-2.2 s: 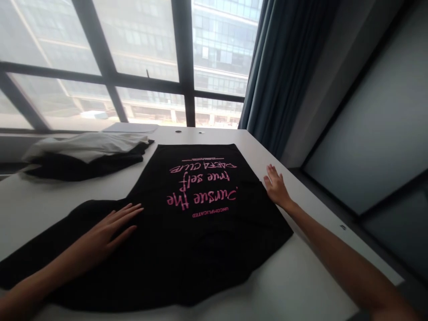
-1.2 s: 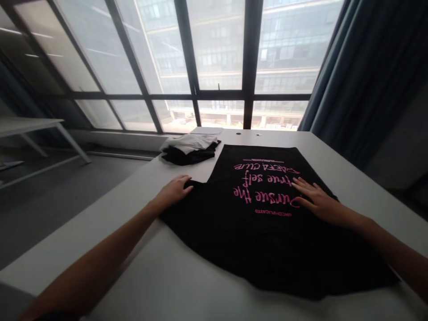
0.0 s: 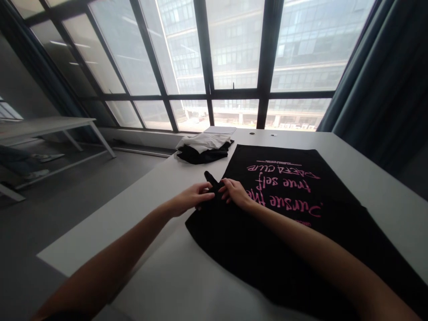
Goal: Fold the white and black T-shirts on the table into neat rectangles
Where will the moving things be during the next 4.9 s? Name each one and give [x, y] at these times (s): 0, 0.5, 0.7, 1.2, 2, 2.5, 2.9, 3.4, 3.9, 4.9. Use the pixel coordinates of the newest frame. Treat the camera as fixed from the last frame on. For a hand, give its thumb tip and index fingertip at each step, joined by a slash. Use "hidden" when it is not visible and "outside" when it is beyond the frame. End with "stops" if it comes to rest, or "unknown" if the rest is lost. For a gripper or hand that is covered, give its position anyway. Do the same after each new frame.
left hand: [217, 194]/[217, 194] [235, 219]/[238, 205] [237, 226]/[242, 203] [220, 197]/[227, 195] [228, 219]/[236, 200] [225, 200]/[232, 191] [231, 184]/[242, 175] [225, 188]/[233, 178] [226, 203]/[230, 188] [229, 203]/[234, 186]
right hand: [223, 179]/[219, 185] [227, 182]/[232, 187] [233, 181]/[233, 181] [235, 183]/[238, 175] [242, 200]/[237, 180] [229, 194]/[226, 184] [228, 194]/[226, 182] [228, 194]/[229, 178] [231, 189]/[228, 177] [231, 191]/[230, 180]

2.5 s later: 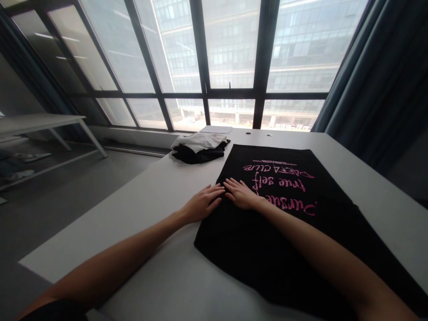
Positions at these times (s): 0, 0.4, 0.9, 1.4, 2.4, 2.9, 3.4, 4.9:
left hand: [222, 201]/[228, 191] [227, 185]/[238, 175] [222, 189]/[229, 178] [222, 204]/[226, 189] [225, 204]/[230, 186] [227, 203]/[227, 186] unknown

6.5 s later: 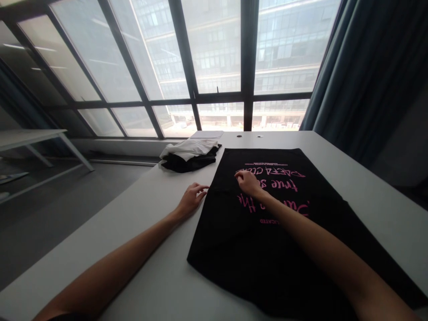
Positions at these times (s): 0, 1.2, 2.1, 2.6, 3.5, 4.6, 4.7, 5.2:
left hand: [205, 191]/[209, 188] [222, 216]/[228, 201] [232, 202]/[231, 188] [235, 209]/[235, 191] [235, 208]/[234, 191] [236, 210]/[234, 193] [236, 209]/[234, 191] [233, 204]/[233, 188]
right hand: [239, 176]/[233, 175] [273, 157]/[267, 155] [311, 207]/[311, 193] stops

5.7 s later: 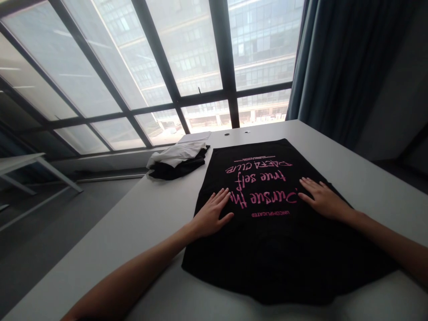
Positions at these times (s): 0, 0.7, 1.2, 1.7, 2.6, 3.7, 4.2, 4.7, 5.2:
left hand: [233, 215]/[234, 192] [239, 235]/[251, 214] [240, 235]/[251, 215] [225, 205]/[221, 190] [230, 210]/[226, 192] [229, 208]/[227, 192] [216, 255]/[230, 228] [206, 281]/[211, 272] [206, 210]/[204, 212]
right hand: [299, 194]/[298, 181] [299, 194]/[298, 181] [299, 194]/[298, 180] [299, 194]/[297, 180] [299, 194]/[297, 180] [309, 186]/[312, 175] [326, 254]/[306, 224] [356, 287]/[333, 263] [329, 205]/[325, 205]

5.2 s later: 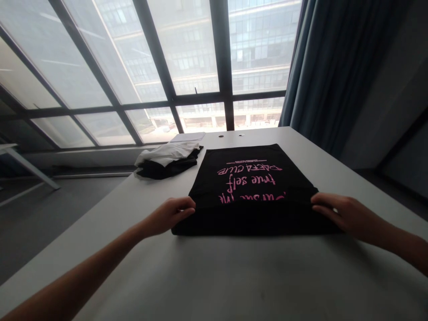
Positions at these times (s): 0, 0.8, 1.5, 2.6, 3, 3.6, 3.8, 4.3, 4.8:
black T-shirt with pink lettering: [249, 191] [249, 189] [246, 175] stops
left hand: [195, 211]/[192, 214] [193, 203]/[196, 200] [202, 177]/[199, 177] [207, 170]/[204, 169] [199, 171]/[195, 169] [191, 194]/[189, 189] [190, 198]/[190, 192] [224, 185]/[226, 177] [239, 176]/[237, 169]

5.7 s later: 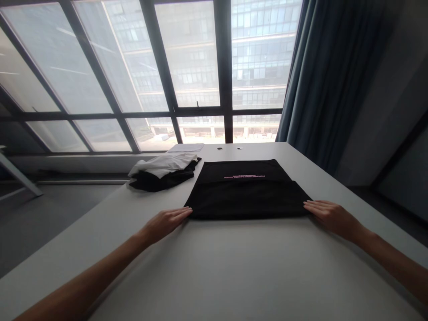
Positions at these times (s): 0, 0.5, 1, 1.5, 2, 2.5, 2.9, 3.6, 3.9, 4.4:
black T-shirt with pink lettering: [245, 189] [244, 210] stops
left hand: [181, 217]/[194, 214] [166, 263]/[180, 255] [218, 215]/[221, 202] [199, 219]/[202, 205] [241, 236]/[243, 213] unknown
right hand: [317, 212]/[302, 209] [328, 238]/[315, 230] [282, 202]/[279, 191] [291, 196]/[289, 187] [240, 227]/[237, 208] [279, 208]/[278, 195] [290, 204]/[289, 193] [279, 211]/[276, 198] [281, 210]/[277, 198] [314, 240]/[300, 220]

